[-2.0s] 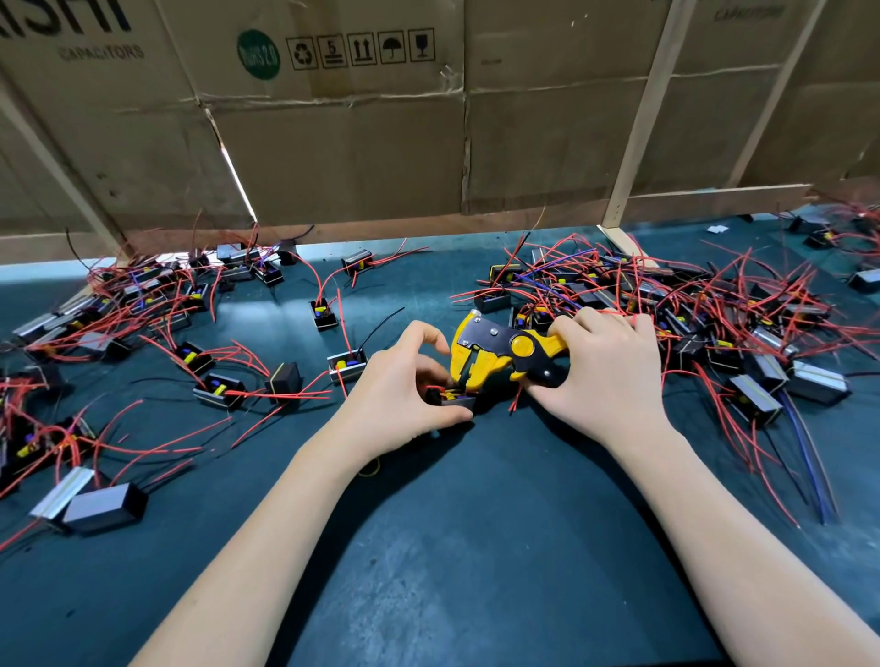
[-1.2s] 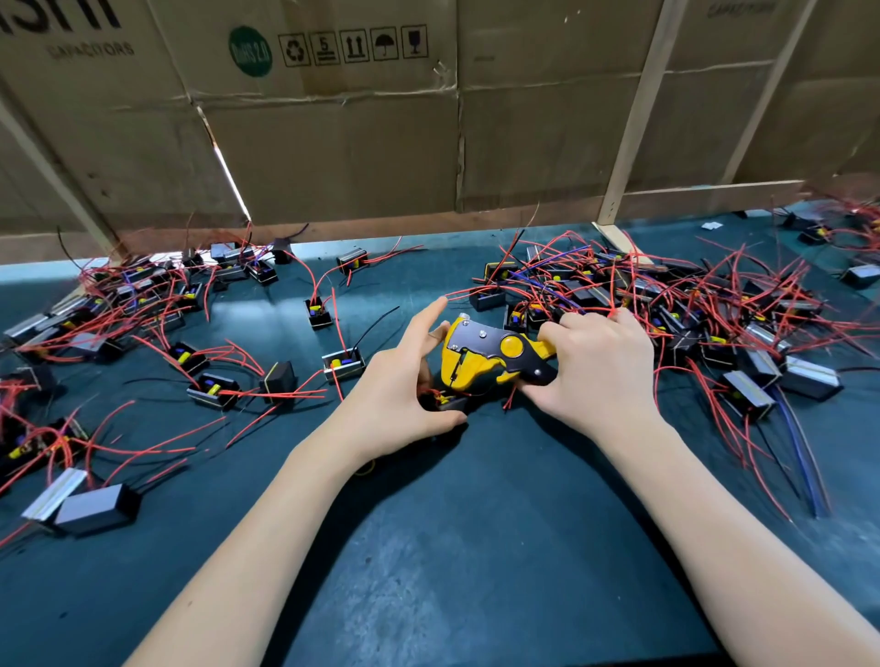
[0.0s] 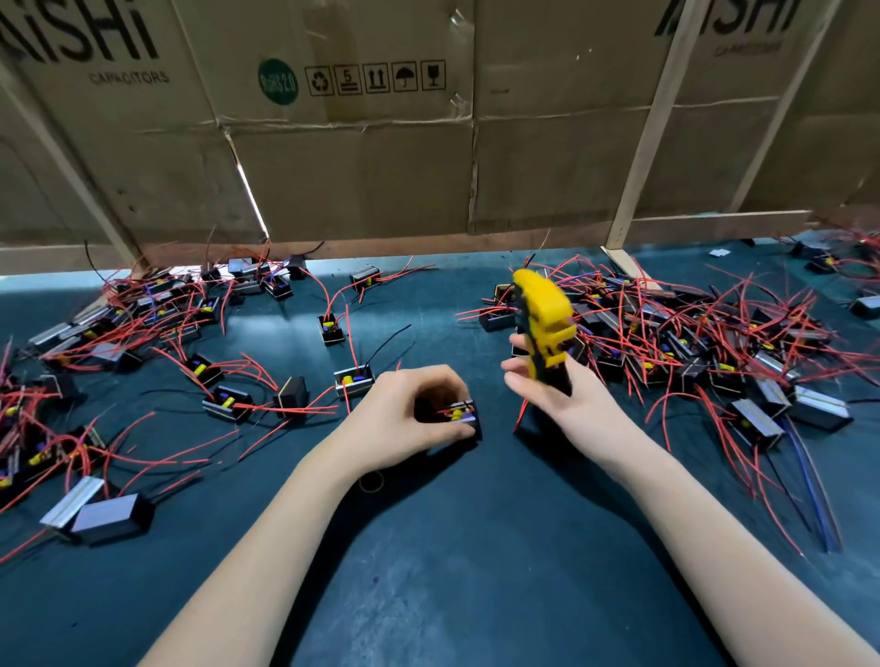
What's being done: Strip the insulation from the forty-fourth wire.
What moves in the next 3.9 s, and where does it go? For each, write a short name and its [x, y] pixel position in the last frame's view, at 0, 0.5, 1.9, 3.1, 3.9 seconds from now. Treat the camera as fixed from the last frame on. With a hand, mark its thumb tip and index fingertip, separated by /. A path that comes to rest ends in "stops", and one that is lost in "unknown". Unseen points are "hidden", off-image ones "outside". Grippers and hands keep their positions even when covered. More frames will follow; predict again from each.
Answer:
yellow and black wire stripper: [546, 330] [538, 337] [521, 351] [510, 369] [546, 345]
black module with short wires: [458, 414] [440, 399] [437, 408] [443, 413] [443, 394]
left hand: [472, 428]/[463, 409] [452, 411]/[458, 394] [450, 419]/[439, 394] [455, 426]/[447, 401] [454, 396]/[460, 375]
right hand: [503, 375]/[504, 369] [539, 361]/[586, 354] [542, 368]/[589, 341] [547, 395]/[580, 366] [562, 375]/[614, 352]

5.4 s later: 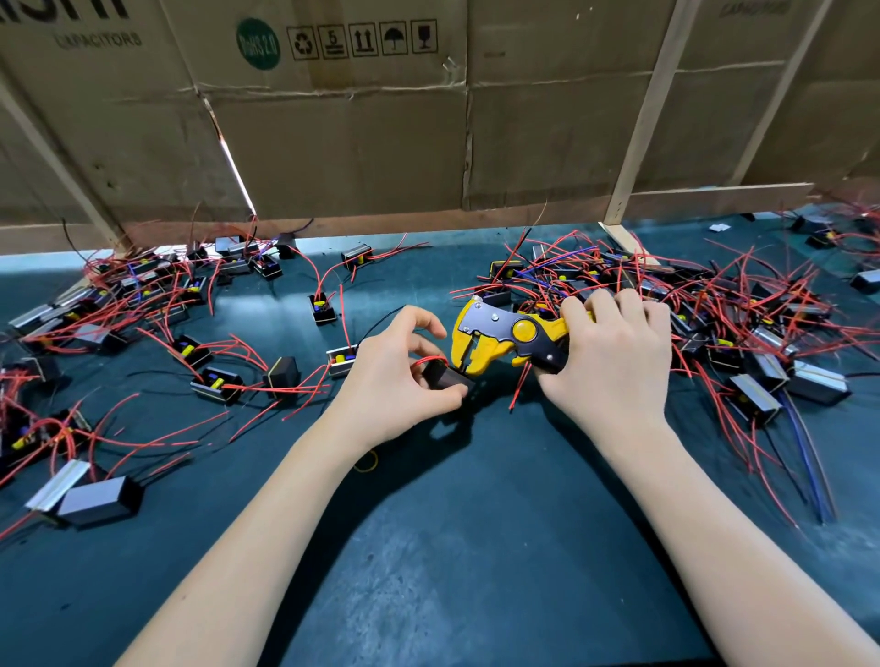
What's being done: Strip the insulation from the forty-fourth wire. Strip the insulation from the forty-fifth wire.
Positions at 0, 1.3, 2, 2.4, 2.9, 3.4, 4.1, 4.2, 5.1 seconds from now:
yellow and black wire stripper: [509, 337] [559, 294] [598, 304] [538, 315] [543, 319] [539, 323] [535, 319] [545, 312] [532, 329]
black module with short wires: [448, 378] [525, 345] hidden hidden hidden hidden hidden hidden hidden
black module with red and black wires: [342, 359] [342, 344] [395, 370] [412, 380] [415, 395] [414, 395] [418, 410] [422, 415] [420, 426]
left hand: [461, 394]/[440, 343] [357, 324]/[357, 324] [430, 368]/[429, 331] [433, 341]/[435, 366] [436, 356]/[431, 383] [434, 357]/[429, 385] [445, 371]/[437, 399] [452, 378]/[441, 404] [451, 384]/[440, 412]
right hand: [547, 351]/[582, 329] [537, 319]/[566, 320] [567, 292]/[547, 341] [537, 339]/[584, 343] [542, 342]/[586, 352] [539, 347]/[582, 354] [542, 348]/[582, 352] [546, 341]/[588, 346] [540, 357]/[581, 362]

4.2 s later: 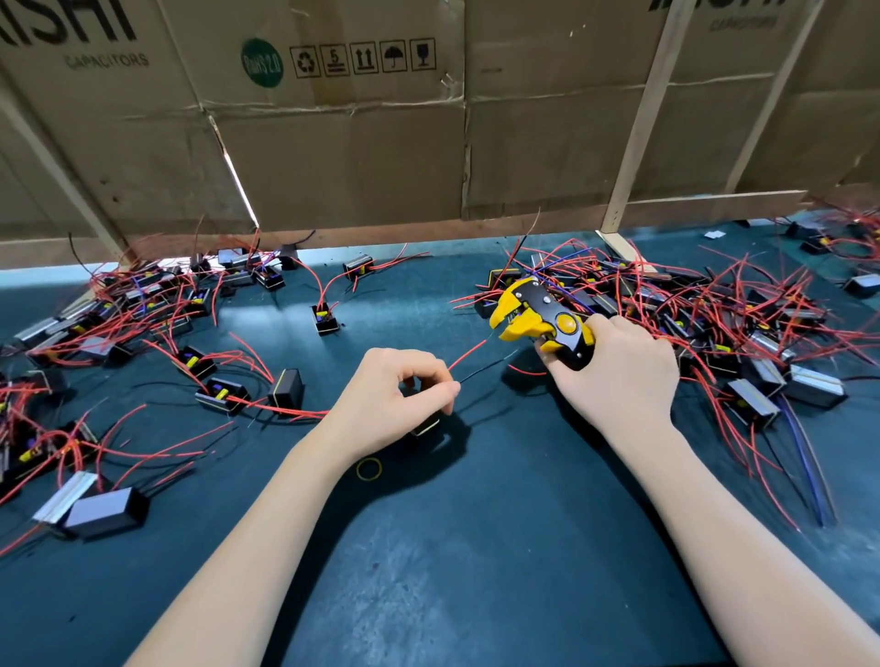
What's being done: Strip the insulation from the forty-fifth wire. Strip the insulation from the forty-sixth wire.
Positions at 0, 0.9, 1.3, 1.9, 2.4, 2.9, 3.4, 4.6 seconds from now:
yellow and black wire stripper: [545, 320] [532, 337] [547, 319] [593, 289] [534, 326] [561, 325] [552, 312] [520, 347]
black module with red and black wires: [425, 424] [422, 434] [426, 411] [465, 306] stops
black module with red wires: [286, 389] [286, 389] [286, 389] hidden hidden [437, 376] [444, 375] [459, 401]
left hand: [454, 386]/[443, 413] [453, 392]/[442, 420] [441, 370]/[439, 384] [302, 363]/[267, 352] [357, 382]/[334, 364] [435, 371]/[434, 364] [441, 380]/[445, 366] [457, 378]/[458, 380]
right hand: [546, 348]/[587, 353] [540, 364]/[581, 369] [552, 346]/[589, 350] [543, 316]/[556, 338] [507, 370]/[504, 385] [523, 373]/[512, 379] [534, 333]/[579, 361] [535, 366]/[580, 347]

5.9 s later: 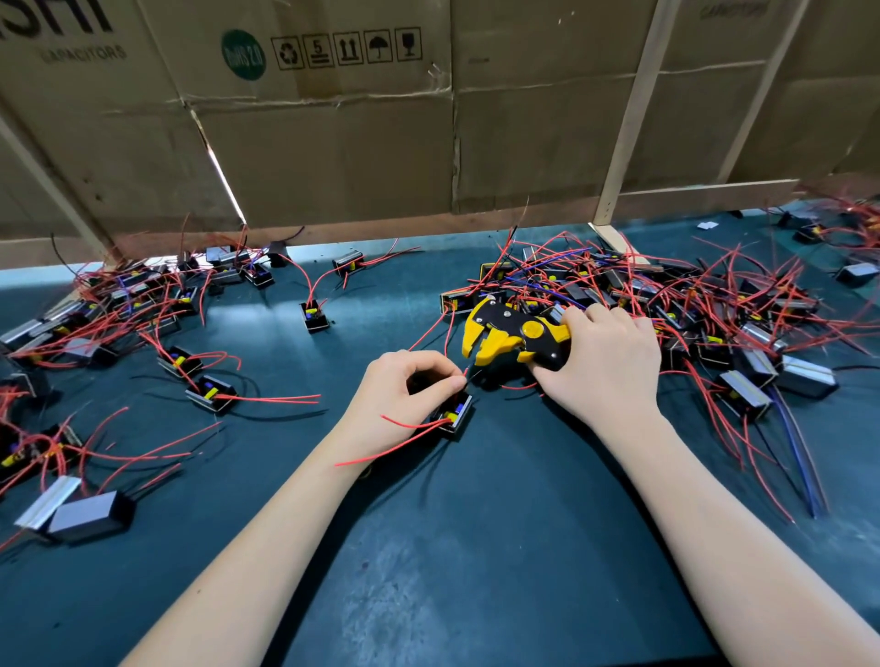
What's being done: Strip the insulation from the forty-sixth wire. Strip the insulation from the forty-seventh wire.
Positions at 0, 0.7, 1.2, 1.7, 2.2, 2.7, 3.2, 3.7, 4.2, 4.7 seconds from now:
yellow and black wire stripper: [516, 336] [509, 341] [507, 333] [538, 316] [535, 320] [535, 317] [551, 297] [521, 320] [507, 329] [515, 330]
black module with red wires: [455, 413] [458, 412] [450, 401] [487, 344] stops
black module with red and black wires: [210, 395] [210, 395] [210, 395] [224, 410] [237, 424] [262, 403] [378, 420] [395, 423] stops
left hand: [461, 380]/[465, 389] [460, 378]/[464, 386] [450, 368]/[452, 374] [231, 333]/[174, 303] [217, 354]/[187, 345] [279, 325]/[285, 320] [414, 344]/[419, 350] [434, 345]/[434, 356] [444, 355]/[444, 363] [442, 358]/[452, 377]
right hand: [535, 357]/[570, 331] [526, 363]/[562, 351] [513, 354]/[559, 352] [533, 339]/[577, 340] [530, 342]/[575, 344] [528, 337]/[569, 340] [510, 330]/[532, 350] [516, 348]/[556, 346] [512, 353]/[555, 353] [513, 354]/[552, 352]

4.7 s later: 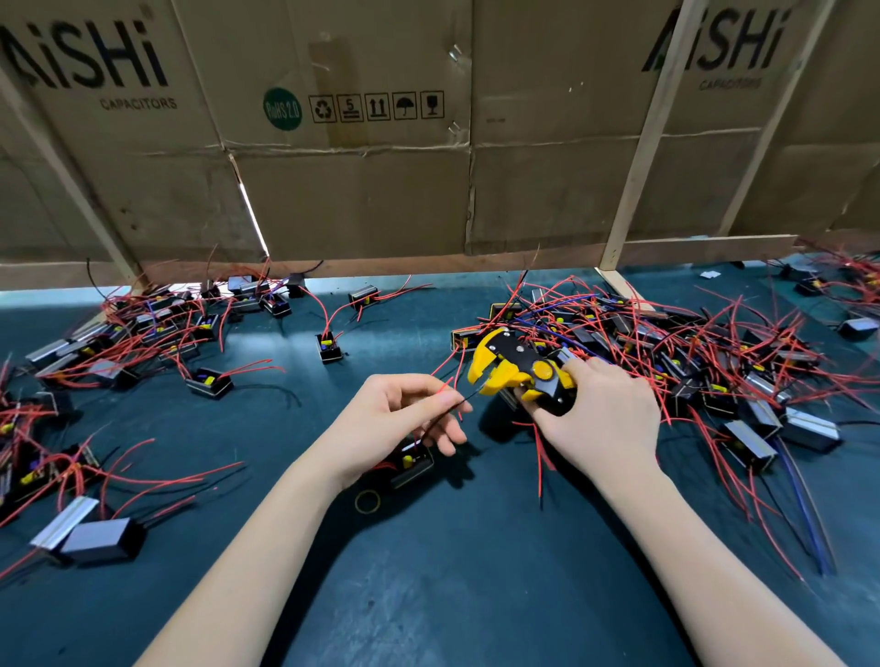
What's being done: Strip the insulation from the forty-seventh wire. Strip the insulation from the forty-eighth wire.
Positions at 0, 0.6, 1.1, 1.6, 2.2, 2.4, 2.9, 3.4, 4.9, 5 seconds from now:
yellow and black wire stripper: [524, 370] [514, 371] [512, 376] [541, 355] [541, 359] [553, 346] [524, 359] [543, 357] [528, 369] [530, 369]
black module with red and black wires: [408, 465] [414, 469] [412, 472] [411, 467] [519, 391] [519, 391] hidden hidden hidden hidden
black module with red wires: [209, 382] [209, 382] [209, 382] [209, 382] [282, 406] [309, 415] [376, 436] [404, 458] [393, 455] [392, 455]
tangle of modules with red and blue wires: hidden hidden hidden hidden hidden hidden [259, 389] [290, 397] stops
left hand: [454, 396]/[463, 414] [463, 399]/[481, 419] [465, 407]/[479, 430] [448, 430]/[428, 445] [253, 378]/[233, 375] [280, 384]/[275, 383] [419, 387]/[414, 391] [449, 388]/[455, 415] [400, 354]/[415, 380] [406, 359]/[411, 378]
right hand: [521, 394]/[559, 394] [518, 395]/[556, 387] [523, 410]/[563, 412] [538, 378]/[577, 380] [538, 383]/[575, 384] [532, 368]/[563, 381] [508, 385]/[535, 399] [538, 378]/[585, 388] [527, 393]/[570, 393] [527, 392]/[573, 396]

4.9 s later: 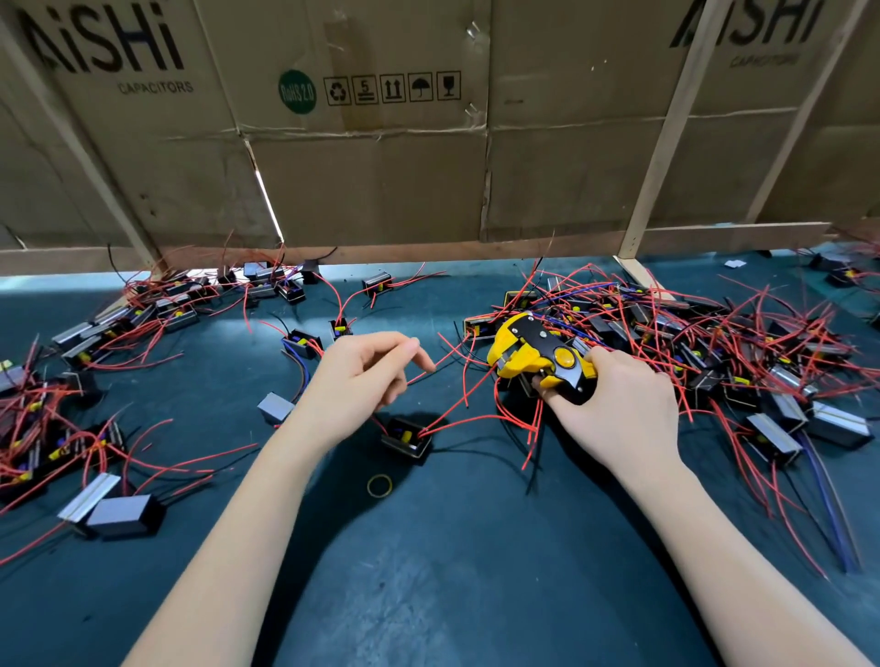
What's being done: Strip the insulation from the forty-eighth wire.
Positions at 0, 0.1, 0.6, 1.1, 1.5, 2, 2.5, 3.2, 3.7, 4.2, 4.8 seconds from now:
yellow and black wire stripper: [543, 358] [545, 358] [548, 356] [538, 360] [543, 356] [556, 347] [563, 342] [546, 351] [542, 351] [544, 348] [618, 313]
black module with red wires: [406, 440] [405, 439] [416, 449] hidden hidden hidden [415, 433] hidden hidden hidden [425, 389]
left hand: [414, 340]/[428, 366] [419, 345]/[424, 364] [471, 390]/[474, 409] [470, 400]/[463, 420] [464, 391]/[462, 410] [469, 399]/[480, 409] [459, 367]/[457, 410] [449, 351]/[460, 394] [461, 369]/[468, 404] [462, 367]/[465, 406] [447, 391]/[437, 369]
right hand: [541, 382]/[586, 383] [541, 381]/[588, 386] [551, 384]/[597, 377] [547, 389]/[586, 381] [547, 381]/[583, 379] [554, 356]/[592, 375] [556, 365]/[597, 384] [549, 378]/[587, 375] [541, 375]/[577, 377] [547, 378]/[582, 386] [592, 327]/[623, 371]

